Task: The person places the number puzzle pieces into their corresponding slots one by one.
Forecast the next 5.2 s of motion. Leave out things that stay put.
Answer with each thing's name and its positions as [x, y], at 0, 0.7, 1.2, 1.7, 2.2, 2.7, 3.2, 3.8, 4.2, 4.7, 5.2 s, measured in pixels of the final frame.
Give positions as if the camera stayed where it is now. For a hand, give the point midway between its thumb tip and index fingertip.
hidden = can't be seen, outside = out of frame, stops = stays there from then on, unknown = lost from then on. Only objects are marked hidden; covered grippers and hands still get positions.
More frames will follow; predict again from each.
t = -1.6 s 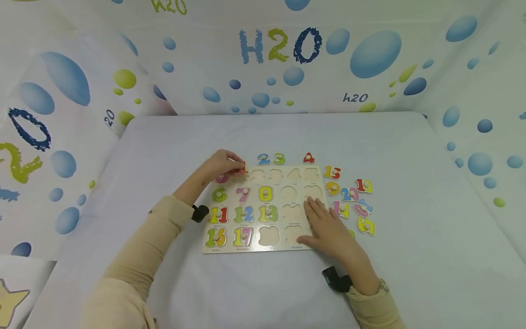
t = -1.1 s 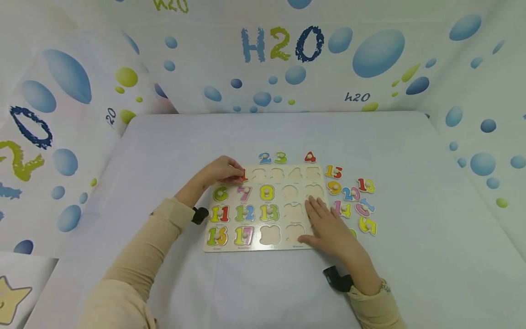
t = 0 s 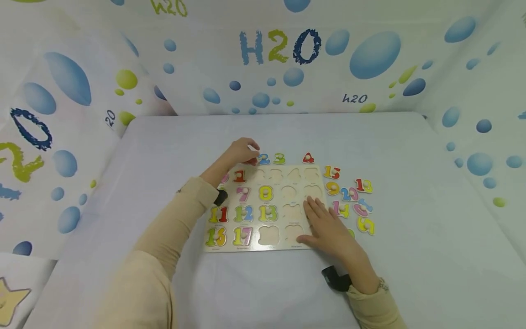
blue number 2 puzzle piece: [264, 159] [266, 161] [261, 168] [259, 176] stops
green number 3 puzzle piece: [279, 159] [279, 159] [279, 159] [279, 159] [279, 159] [279, 159] [282, 159] [272, 166] [277, 176] stops
left hand: [252, 153] [259, 158] [253, 165] [253, 174] [255, 169] [272, 152] [274, 157] [267, 162] [269, 174] [270, 174] [269, 169]

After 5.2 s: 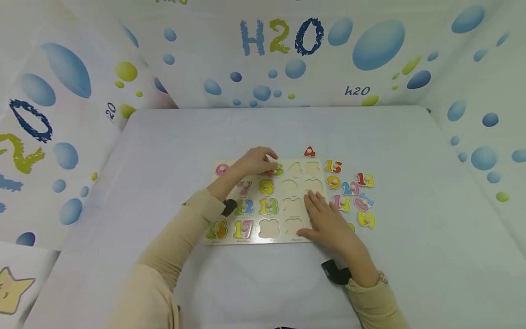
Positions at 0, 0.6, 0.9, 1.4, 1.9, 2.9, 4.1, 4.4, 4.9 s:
red number 4 puzzle piece: [309, 152] [309, 152] [309, 152] [309, 152] [309, 152] [309, 153] [293, 170] stops
left hand: [270, 163] [226, 165] [213, 168] [211, 175] stops

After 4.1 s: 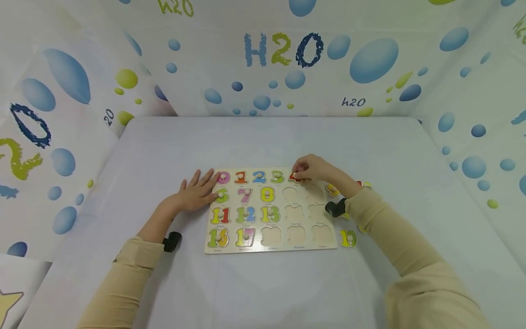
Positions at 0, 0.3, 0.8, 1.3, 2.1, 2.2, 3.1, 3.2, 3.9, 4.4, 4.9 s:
yellow and red number 15 puzzle piece: [333, 174] [333, 174] [333, 174] [333, 174] [332, 174] [333, 173] [312, 195] [313, 199] [317, 212] stops
right hand: [288, 175] [287, 176] [288, 176] [322, 157] [326, 172] [325, 172] [306, 194] [307, 199] [311, 212] [312, 208] [334, 190]

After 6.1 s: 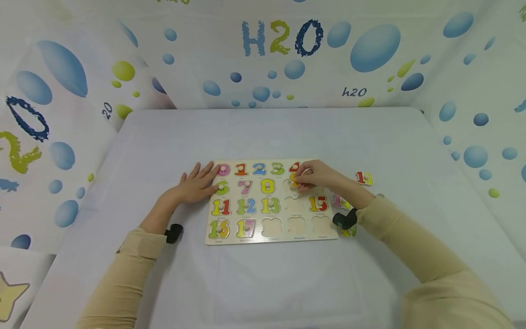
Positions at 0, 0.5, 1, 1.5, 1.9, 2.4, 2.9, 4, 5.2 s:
pink and yellow number 14 puzzle piece: [341, 202] [341, 202] [341, 202] [341, 202] [341, 202] [341, 201] [339, 196] [321, 215] [292, 205]
right hand: [290, 179] [284, 184] [283, 185] [294, 177] [333, 190] [336, 202] [332, 197] [311, 217] [286, 204]

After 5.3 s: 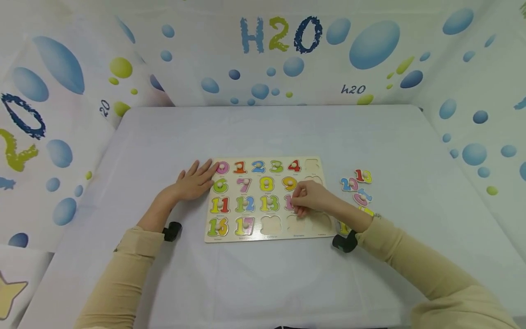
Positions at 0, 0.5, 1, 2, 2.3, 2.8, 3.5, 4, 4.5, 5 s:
blue and pink number 20 puzzle piece: [349, 185] [349, 185] [348, 185] [319, 218] [319, 221] stops
yellow-green number 19 puzzle piece: [344, 228] [344, 228] [344, 228] [344, 228] [344, 228] [345, 227] [346, 225] [309, 213] [294, 224] [294, 224]
right hand: [285, 202] [309, 183] [343, 184] [316, 218] [314, 221] [314, 219] [342, 226] [306, 214] [289, 223] [288, 224]

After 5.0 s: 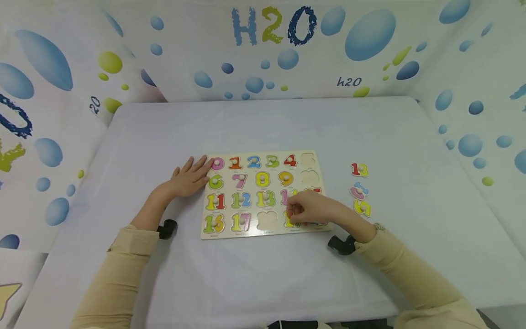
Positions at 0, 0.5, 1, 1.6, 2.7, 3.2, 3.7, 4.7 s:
yellow number 5 puzzle piece: [362, 208] [362, 208] [358, 208] [327, 178] [306, 162] stops
blue and pink number 10 puzzle piece: [358, 191] [358, 191] [358, 191] [358, 191] [358, 191] [358, 191] [357, 192] [315, 176]
right hand: [285, 220] [344, 199] [352, 212] [323, 179] [299, 162] [328, 160] [351, 190] [309, 175]

